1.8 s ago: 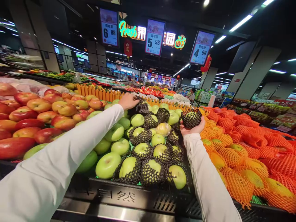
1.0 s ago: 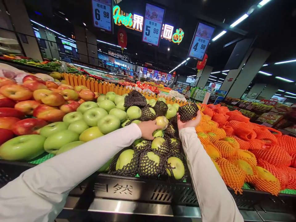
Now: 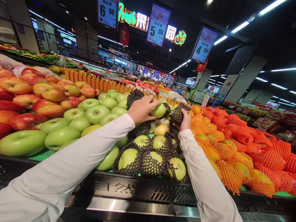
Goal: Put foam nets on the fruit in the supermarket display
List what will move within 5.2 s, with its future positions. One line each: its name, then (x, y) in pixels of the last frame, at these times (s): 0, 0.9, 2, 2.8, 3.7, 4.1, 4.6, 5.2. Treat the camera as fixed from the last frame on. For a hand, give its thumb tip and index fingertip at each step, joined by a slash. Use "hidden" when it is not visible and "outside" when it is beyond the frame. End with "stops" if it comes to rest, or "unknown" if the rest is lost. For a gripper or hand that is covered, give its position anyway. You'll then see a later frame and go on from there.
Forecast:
green apple in black foam net: (179, 114) (187, 113) (185, 113) (188, 112) (190, 111) stops
green apple: (158, 110) (145, 102) stops
yellow apple in clear plastic wrap: (161, 129) (161, 129) (163, 129) (162, 105) (158, 98) stops
left hand: (154, 117)/(159, 103) (149, 109)/(150, 97) (161, 132)/(167, 130) (163, 111)/(159, 97) (163, 102)/(157, 90) (169, 129)/(164, 124) unknown
right hand: (179, 110)/(181, 112) (187, 109)/(193, 112) (188, 109)/(191, 112) (192, 108)/(193, 111) (191, 107)/(198, 109) (193, 107)/(198, 109) stops

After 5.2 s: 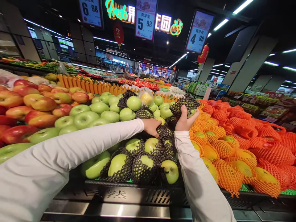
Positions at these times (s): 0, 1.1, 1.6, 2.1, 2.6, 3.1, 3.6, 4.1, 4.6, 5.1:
green apple in black foam net: (184, 109) (183, 107) (173, 110) (164, 113) (163, 120) (158, 121) stops
left hand: (158, 137)/(160, 127) (150, 124)/(152, 123) (163, 117)/(173, 100) (162, 121)/(167, 103) (164, 128)/(165, 114) (163, 123)/(161, 115) (147, 126)/(148, 112) (145, 124)/(150, 114) (147, 121)/(148, 109) (148, 119)/(146, 110)
right hand: (186, 105)/(193, 106) (183, 104)/(191, 107) (179, 107)/(176, 105) unknown

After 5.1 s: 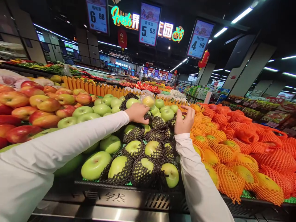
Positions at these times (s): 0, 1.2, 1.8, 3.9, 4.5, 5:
green apple: (132, 103) (132, 103) (139, 101) (147, 135) stops
black foam net: (125, 103) (136, 97) (147, 98) (166, 121) (164, 116) (156, 121)
left hand: (149, 122)/(147, 113) (143, 103)/(137, 96) (146, 108)/(142, 93) (149, 141)/(153, 129) (148, 125)/(146, 130) (153, 134)/(152, 124)
right hand: (180, 111)/(180, 108) (187, 111)/(187, 109) (176, 111)/(176, 110) (172, 110)/(171, 111) (173, 112)/(173, 113) unknown

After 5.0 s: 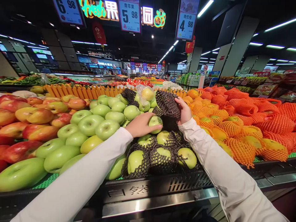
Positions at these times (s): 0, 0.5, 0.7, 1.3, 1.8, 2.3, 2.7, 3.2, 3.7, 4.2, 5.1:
green apple: (155, 124) (154, 126) (154, 126) (154, 126) (155, 126) (156, 124) (157, 124) (156, 126) (156, 109) (157, 109) (153, 107)
black foam net: (163, 109) (156, 115) (155, 119) (155, 120) (154, 122) (155, 121) (157, 122) (154, 124) (156, 108) (157, 109) (153, 106)
left hand: (162, 124)/(157, 115) (152, 108)/(149, 113) (148, 114)/(145, 117) (142, 120)/(144, 116) (147, 123)/(150, 121) (146, 119)/(150, 116) (150, 114)/(151, 114) (149, 115)/(150, 115) (147, 104)/(146, 100) (156, 119)/(157, 97) (155, 118)/(146, 100)

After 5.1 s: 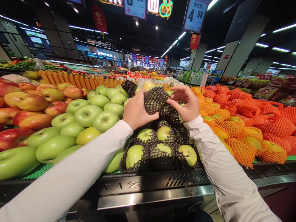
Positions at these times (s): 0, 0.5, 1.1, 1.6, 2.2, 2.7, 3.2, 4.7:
green apple: (155, 101) (163, 108) (196, 87) (186, 90) (182, 93) (183, 92) (182, 93) (181, 94)
black foam net: (156, 100) (164, 107) (196, 86) (187, 90) (182, 93) (183, 93) (183, 93) (181, 94)
left hand: (157, 113)/(149, 92) (162, 120)/(161, 98) (151, 125)/(155, 129) (158, 128)/(157, 128) (157, 127)/(157, 124) (159, 127)/(160, 123) (160, 124)/(159, 125) (160, 124)/(155, 128)
right hand: (165, 101)/(168, 91) (152, 123)/(159, 88) (182, 90)/(185, 80) (172, 94)/(192, 76) (167, 99)/(192, 79) (167, 99)/(194, 78) (167, 99)/(192, 78) (165, 100)/(190, 79)

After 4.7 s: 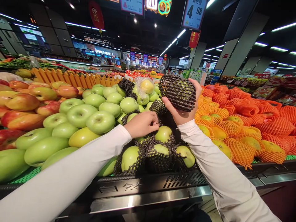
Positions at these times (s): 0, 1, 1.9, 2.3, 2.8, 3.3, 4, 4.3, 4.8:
green apple: (178, 93) (186, 92) (212, 80) (158, 112) (150, 119) (160, 116) stops
yellow apple in clear plastic wrap: (147, 86) (147, 86) (147, 86) (147, 86) (147, 86) (147, 86) (147, 86) (150, 86) (157, 106)
black foam net: (178, 93) (185, 92) (212, 80) (157, 113) (149, 120) (160, 117) stops
black foam net: (127, 86) (127, 86) (127, 86) (127, 86) (127, 86) (128, 86) (141, 69) (146, 74) (160, 87)
left hand: (158, 124)/(152, 128) (137, 112)/(138, 114) (152, 118)/(157, 114) (138, 102)/(140, 98) (130, 97)/(131, 93) (129, 90)/(129, 88) (149, 84)/(142, 74) (152, 93)/(149, 81) (157, 110)/(155, 93)
right hand: (162, 99)/(188, 78) (192, 89)/(184, 90) (200, 79)/(204, 71) (152, 118)/(155, 101) (143, 125)/(147, 106) (167, 96)/(172, 87) (172, 93)/(176, 86) (172, 92)/(175, 86) (154, 107)/(161, 99)

